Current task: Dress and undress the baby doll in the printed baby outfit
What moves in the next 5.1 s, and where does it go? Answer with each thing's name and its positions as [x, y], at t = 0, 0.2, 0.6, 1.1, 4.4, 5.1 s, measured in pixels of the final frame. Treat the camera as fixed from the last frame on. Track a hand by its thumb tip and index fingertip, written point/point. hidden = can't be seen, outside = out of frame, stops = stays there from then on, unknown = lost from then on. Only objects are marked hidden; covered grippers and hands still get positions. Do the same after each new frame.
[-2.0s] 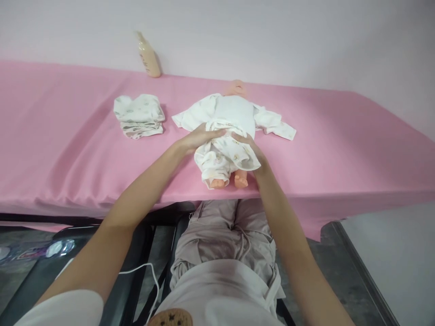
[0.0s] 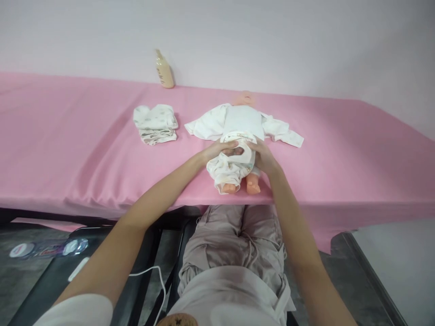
printed baby pants: [230, 165] [232, 165] [230, 163] [235, 162] [242, 163] [245, 155]
left hand: [242, 144]/[228, 151] [243, 143]/[227, 151] [243, 143]/[225, 152] [245, 149]/[231, 151] [247, 145]/[251, 141] [258, 183]/[252, 193]
right hand: [248, 142]/[245, 143] [261, 160]/[257, 151] [251, 191]/[240, 178] [256, 154]/[260, 145] [264, 147]/[262, 146] [258, 131]/[264, 139]

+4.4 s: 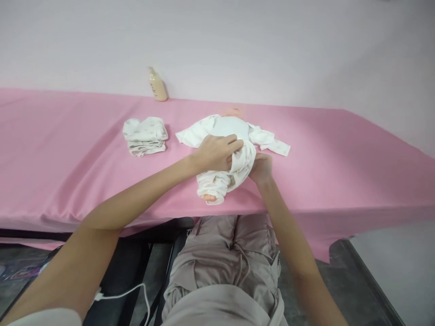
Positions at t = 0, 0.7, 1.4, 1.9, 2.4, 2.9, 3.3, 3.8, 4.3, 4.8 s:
printed baby pants: [228, 172] [232, 164] [231, 179] [230, 178] [228, 178] [229, 175] [232, 171] [233, 169] [236, 178] [230, 179]
left hand: [231, 154]/[235, 151] [243, 192]/[237, 202] [234, 158]/[230, 159] [230, 151]/[231, 157] [234, 162]/[225, 165] [210, 153]/[207, 157] [220, 148]/[211, 150] [218, 145]/[220, 149] [217, 143]/[222, 150] [214, 156]/[206, 155]
right hand: [248, 156]/[246, 155] [244, 140]/[250, 148] [243, 154]/[238, 152] [228, 152]/[240, 162] [228, 156]/[239, 158] [237, 155]/[255, 158] [240, 143]/[247, 146] [247, 141]/[249, 147] [260, 132]/[249, 143] [249, 149]/[258, 152]

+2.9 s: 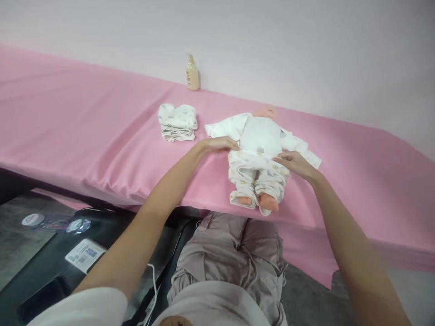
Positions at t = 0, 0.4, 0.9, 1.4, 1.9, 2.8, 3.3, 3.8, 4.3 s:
left hand: [242, 152]/[237, 155] [251, 149]/[241, 149] [250, 145]/[250, 150] [251, 143]/[254, 151] [248, 156]/[238, 153] [242, 138]/[242, 143] [243, 135]/[249, 140] [247, 136]/[240, 143] [247, 139]/[237, 142]
right hand: [271, 160]/[288, 166] [272, 148]/[278, 152] [280, 147]/[279, 153] [298, 141]/[282, 149] [283, 155]/[290, 160] unknown

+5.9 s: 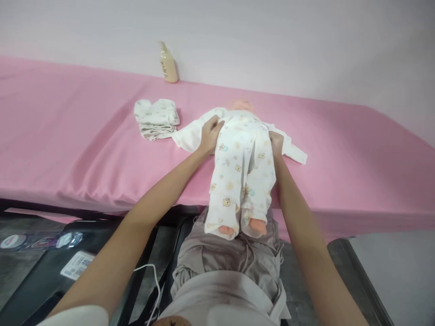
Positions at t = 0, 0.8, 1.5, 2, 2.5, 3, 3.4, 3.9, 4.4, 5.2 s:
baby doll: [243, 122] [240, 131] stops
printed baby pants: [242, 168] [235, 182] stops
printed baby wrap shirt: [201, 128] [224, 123] [219, 127] [212, 131] [251, 131] [233, 139] [234, 139] [235, 135] [241, 135] [243, 136]
left hand: [225, 121]/[218, 131] [221, 122]/[218, 128] [210, 116]/[210, 123] [201, 111]/[197, 114] [244, 132]/[252, 132] [241, 134]/[253, 124] [241, 139]/[256, 122] [233, 110]/[235, 104] [247, 131]/[245, 121] [247, 132]/[244, 126]
right hand: [268, 136]/[272, 142] [263, 130]/[263, 137] [284, 132]/[280, 136] [283, 138]/[283, 135] [282, 136]/[282, 135] [252, 122]/[249, 116] [264, 144]/[267, 134] [267, 138]/[263, 142] [249, 117]/[251, 121] [245, 115]/[245, 116]

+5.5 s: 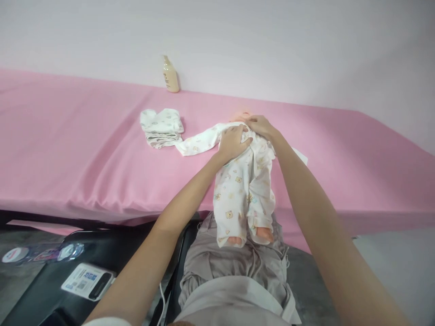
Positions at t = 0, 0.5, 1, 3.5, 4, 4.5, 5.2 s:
printed baby wrap shirt: [249, 142] [250, 140] [243, 148] [241, 146] [240, 146] stops
left hand: [251, 139]/[249, 133] [250, 138]/[247, 134] [246, 118]/[247, 121] unknown
right hand: [248, 123]/[249, 127] [253, 124]/[255, 118] [252, 120]/[246, 117] [250, 117]/[252, 119] [249, 121]/[252, 113] [247, 122]/[252, 119] [248, 133]/[248, 131]

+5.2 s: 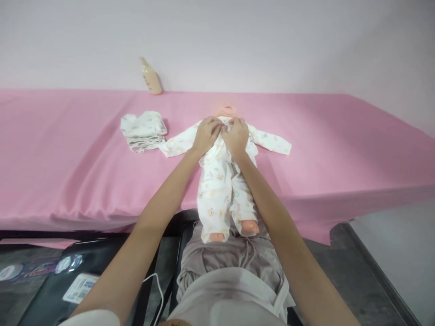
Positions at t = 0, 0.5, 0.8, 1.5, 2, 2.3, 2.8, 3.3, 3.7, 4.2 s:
left hand: [220, 127]/[224, 128] [227, 125]/[229, 125] [225, 126]/[228, 128] [229, 133]/[229, 135] [230, 127]/[230, 127] [227, 129]/[229, 125] [225, 132]/[227, 119] [225, 130]/[223, 118] [226, 131]/[223, 121] [224, 139]/[222, 139]
right hand: [228, 127]/[227, 125] [232, 121]/[230, 126] [231, 124]/[232, 130] [230, 126]/[233, 132] [234, 125]/[232, 128] [235, 124]/[232, 136] [228, 131]/[229, 134] [228, 132]/[228, 135] [230, 128]/[228, 130] [225, 141]/[226, 134]

